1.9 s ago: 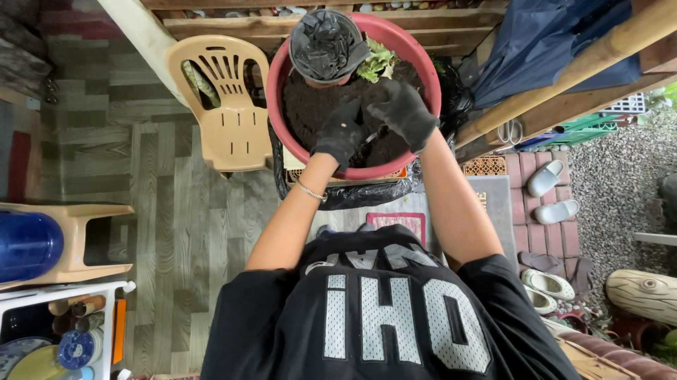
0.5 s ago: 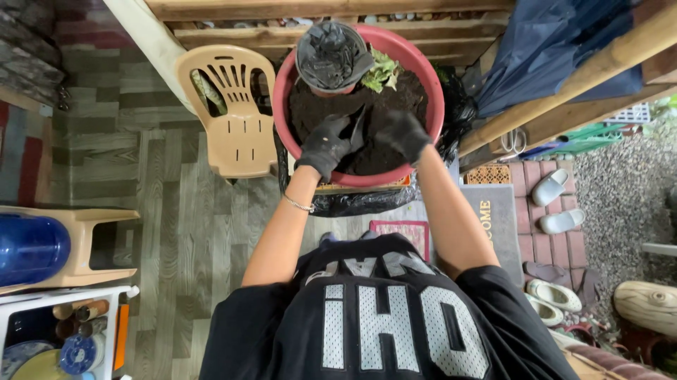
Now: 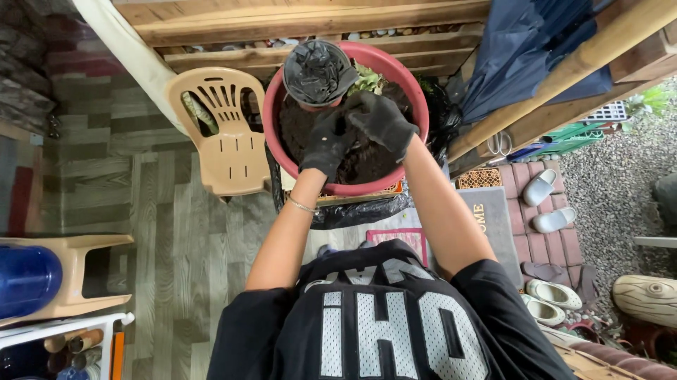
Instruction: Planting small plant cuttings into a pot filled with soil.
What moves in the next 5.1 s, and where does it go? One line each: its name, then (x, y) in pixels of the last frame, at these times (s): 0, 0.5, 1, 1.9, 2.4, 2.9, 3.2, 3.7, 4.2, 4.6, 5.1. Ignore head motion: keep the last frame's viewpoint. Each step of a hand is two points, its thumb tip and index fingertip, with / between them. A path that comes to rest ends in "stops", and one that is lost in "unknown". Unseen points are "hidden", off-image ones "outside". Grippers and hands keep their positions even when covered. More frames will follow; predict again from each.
left hand: (352, 130)/(345, 111) (338, 167)/(329, 148) (328, 132)/(319, 120) (332, 127)/(333, 115) (335, 152)/(336, 130) (334, 147)/(338, 129) (336, 148)/(339, 129) (347, 149)/(345, 126) (352, 149)/(346, 122) (343, 134)/(344, 117) (326, 128)/(327, 113)
right hand: (351, 118)/(351, 106) (373, 166)/(372, 153) (346, 168)/(357, 152) (345, 154)/(349, 138) (374, 136)/(363, 133) (379, 140)/(372, 127) (368, 145)/(363, 111) (385, 138)/(384, 123) (366, 128)/(360, 115) (378, 174)/(382, 146) (376, 122)/(379, 115)

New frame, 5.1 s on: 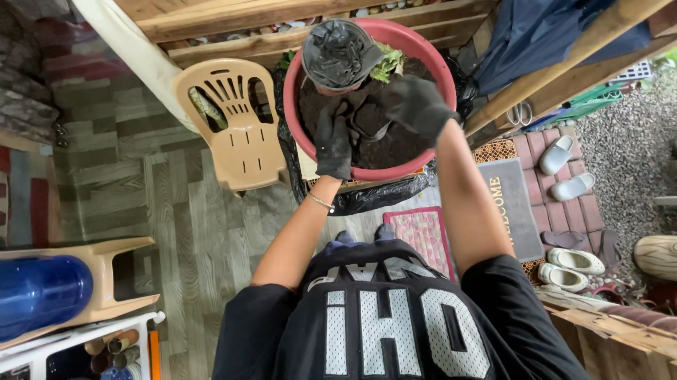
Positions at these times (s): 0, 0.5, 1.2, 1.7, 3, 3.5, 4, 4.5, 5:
left hand: (340, 117)/(341, 101) (359, 116)/(346, 110) (341, 116)/(339, 110) (336, 131)/(329, 116) (350, 137)/(350, 132) (356, 148)/(358, 115) (358, 151)/(369, 129) (342, 129)/(343, 114) (349, 125)/(339, 130)
right hand: (391, 106)/(393, 98) (380, 126)/(391, 102) (368, 153)/(388, 138) (387, 160)/(386, 146) (379, 143)/(373, 125) (393, 121)/(383, 106) (390, 167)/(395, 149) (395, 131)/(389, 127) (382, 123)/(390, 121)

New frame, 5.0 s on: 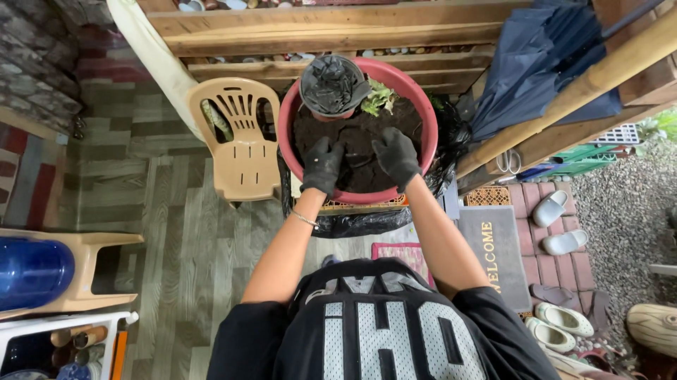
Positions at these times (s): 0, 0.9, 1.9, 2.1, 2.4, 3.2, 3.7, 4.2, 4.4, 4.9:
pale green leaf cutting: hidden hidden (405, 94) (401, 110) (363, 138) (355, 142) stops
right hand: (373, 144)/(380, 144) (394, 105)/(395, 103) (425, 92)/(417, 88) (417, 108)/(407, 100) (376, 139)/(376, 131) (396, 128)/(394, 120) (399, 109)/(402, 106) (372, 144)/(373, 125) (369, 155)/(368, 143) (366, 138)/(361, 130)

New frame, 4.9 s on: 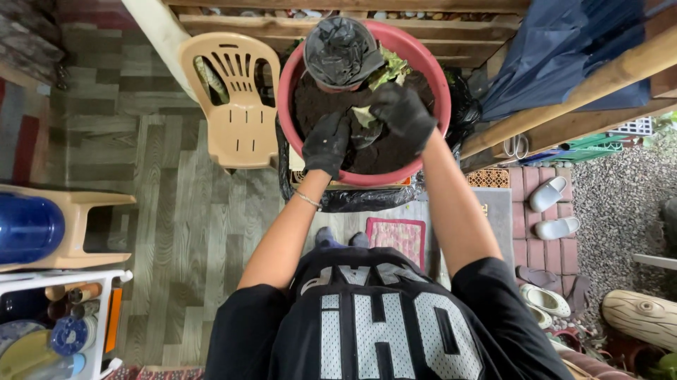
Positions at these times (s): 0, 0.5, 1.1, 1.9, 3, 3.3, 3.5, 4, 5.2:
pale green leaf cutting: (364, 116) (364, 116) (364, 116) (362, 130) (361, 127) (361, 128) (361, 121) stops
left hand: (344, 123)/(340, 112) (345, 121)/(340, 111) (352, 132)/(349, 103) (354, 136)/(358, 120) (348, 132)/(349, 123) (349, 133)/(348, 124) (347, 127)/(345, 107) (356, 131)/(356, 113) (340, 125)/(345, 117)
right hand: (373, 113)/(368, 104) (374, 115)/(360, 111) (385, 124)/(378, 103) (369, 147)/(373, 124) (372, 139)/(372, 124) (371, 140)/(371, 124) (379, 138)/(379, 118) (366, 132)/(370, 119) (375, 130)/(374, 121)

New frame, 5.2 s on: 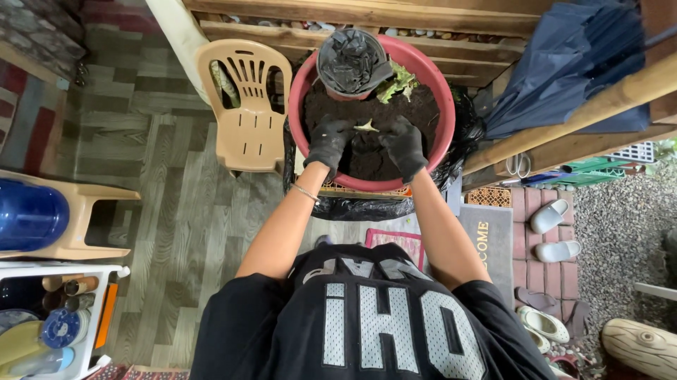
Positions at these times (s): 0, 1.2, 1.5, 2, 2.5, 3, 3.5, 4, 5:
left hand: (347, 131)/(352, 123) (348, 125)/(349, 118) (364, 131)/(354, 116) (353, 127)/(354, 118) (351, 126)/(348, 123) (350, 121)/(345, 113) (359, 126)/(353, 116) (359, 131)/(353, 117) (343, 119)/(347, 108)

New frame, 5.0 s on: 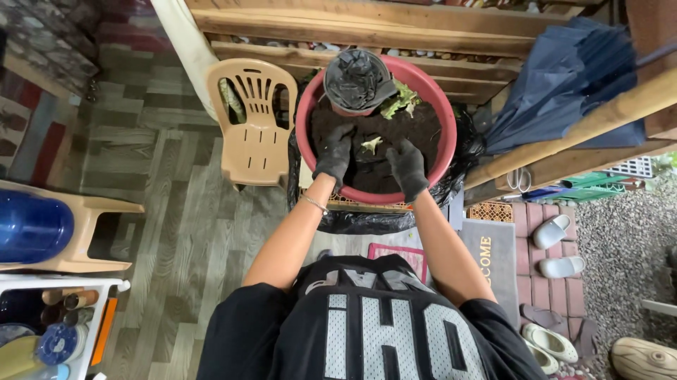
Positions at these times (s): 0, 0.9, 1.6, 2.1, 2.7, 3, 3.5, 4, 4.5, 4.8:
left hand: (351, 137)/(355, 125) (362, 151)/(364, 130) (362, 155)/(357, 142) (365, 155)/(361, 148) (366, 155)/(360, 148) (357, 144)/(353, 133) (358, 148)/(360, 136) (358, 142)/(358, 138) (366, 142)/(369, 136) (367, 144)/(373, 133)
right hand: (389, 150)/(395, 149) (383, 161)/(382, 142) (383, 158)/(386, 133) (380, 160)/(383, 149) (383, 156)/(384, 141) (391, 148)/(390, 140) (386, 154)/(386, 149) (391, 152)/(391, 144) (392, 157)/(395, 143) (390, 156)/(401, 132)

